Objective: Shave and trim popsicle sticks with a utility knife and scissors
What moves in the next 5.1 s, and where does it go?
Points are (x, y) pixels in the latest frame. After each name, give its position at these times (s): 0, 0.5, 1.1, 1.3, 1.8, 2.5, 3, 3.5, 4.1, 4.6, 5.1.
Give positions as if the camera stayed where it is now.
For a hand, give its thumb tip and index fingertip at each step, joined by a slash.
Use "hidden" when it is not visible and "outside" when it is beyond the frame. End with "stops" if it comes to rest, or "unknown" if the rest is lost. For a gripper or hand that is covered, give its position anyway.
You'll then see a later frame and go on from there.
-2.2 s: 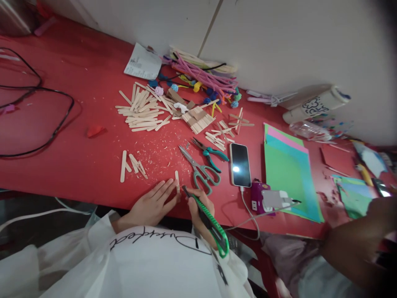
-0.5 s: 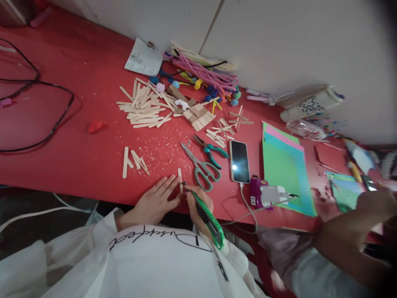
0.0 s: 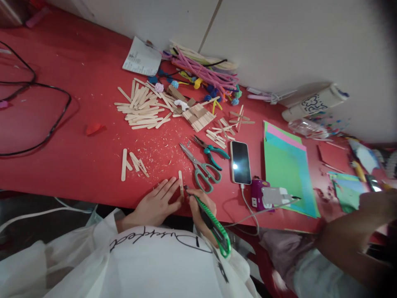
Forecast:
green utility knife: (211, 221) (209, 219) (215, 209) (220, 213) (207, 219) (214, 206) (217, 216) (209, 217) (209, 218) (209, 218) (209, 211)
right hand: (193, 195)/(186, 194) (190, 195)/(183, 194) (193, 188)/(186, 188) (197, 190)/(190, 190) (190, 194)/(183, 192) (190, 185)/(185, 187) (193, 193)/(190, 188) (189, 195)/(185, 191) (190, 194)/(185, 191) (189, 195)/(184, 190) (187, 189)/(182, 189)

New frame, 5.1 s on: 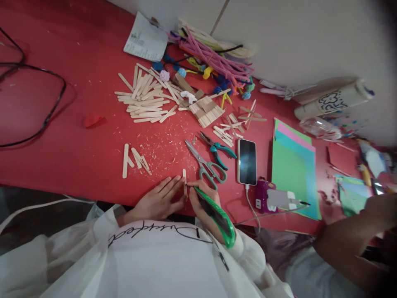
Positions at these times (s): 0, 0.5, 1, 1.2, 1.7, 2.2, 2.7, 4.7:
green utility knife: (215, 214) (220, 209) (226, 213) (219, 221) (217, 221) (215, 221) stops
right hand: (192, 189)/(186, 189) (197, 188)/(192, 186) (202, 189)/(196, 186) (197, 194)/(194, 187) unknown

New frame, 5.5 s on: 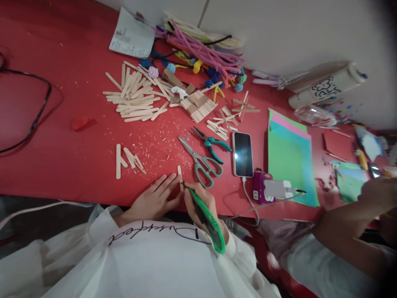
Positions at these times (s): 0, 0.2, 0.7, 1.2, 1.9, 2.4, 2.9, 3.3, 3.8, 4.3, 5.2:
green utility knife: (207, 216) (209, 213) (215, 209) (212, 214) (207, 216) (219, 213) (212, 212) (212, 210) (222, 229) (213, 215) hidden
right hand: (185, 190)/(182, 187) (186, 188)/(184, 187) (193, 188)/(189, 186) (191, 189)/(187, 187) (187, 187)/(183, 187) (194, 187)/(189, 184) (190, 188)/(186, 186) (188, 184)/(183, 186) (194, 193)/(189, 192) (191, 191)/(189, 189) unknown

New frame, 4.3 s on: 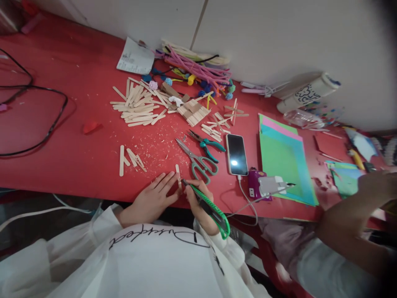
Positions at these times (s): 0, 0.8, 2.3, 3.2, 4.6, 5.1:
green utility knife: (209, 207) hidden (214, 196) (206, 207) hidden (208, 211)

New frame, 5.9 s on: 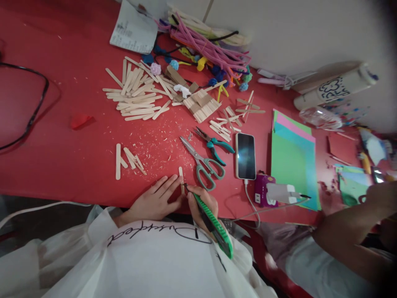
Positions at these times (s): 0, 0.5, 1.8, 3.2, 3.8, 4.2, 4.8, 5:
green utility knife: (212, 221) (218, 208) (215, 226) (219, 216) (215, 217) (211, 219) stops
left hand: (175, 204)/(183, 195) (175, 206)/(183, 196) (173, 206)/(178, 179) (168, 217)/(182, 187) (162, 211)/(184, 189) (170, 202)/(185, 189) stops
right hand: (185, 196)/(183, 187) (192, 184)/(189, 184) (196, 199)/(191, 195) (198, 191)/(195, 184) (193, 191)/(191, 186) (190, 194)/(186, 189) stops

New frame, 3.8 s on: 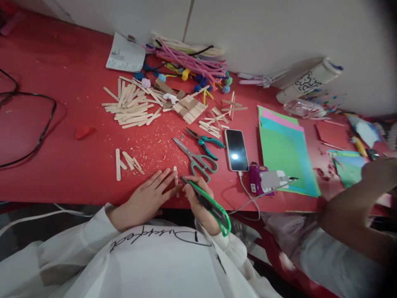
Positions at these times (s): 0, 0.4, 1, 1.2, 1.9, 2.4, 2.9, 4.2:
green utility knife: (209, 204) (206, 207) (204, 209) (203, 208) (202, 207) (201, 202) (209, 197) (204, 208)
left hand: (163, 210)/(181, 185) (169, 200)/(181, 185) (169, 199)/(183, 187) (169, 198)/(182, 187) (169, 199)/(183, 186) (170, 199)/(183, 185) (169, 201)/(184, 186) (168, 203)/(184, 186)
right hand: (187, 184)/(185, 180) (185, 187)/(181, 183) (183, 189)/(178, 184) (183, 187)/(178, 183) (183, 186)/(178, 183) (181, 181)/(177, 181) (186, 183)/(183, 174) (188, 191)/(181, 188)

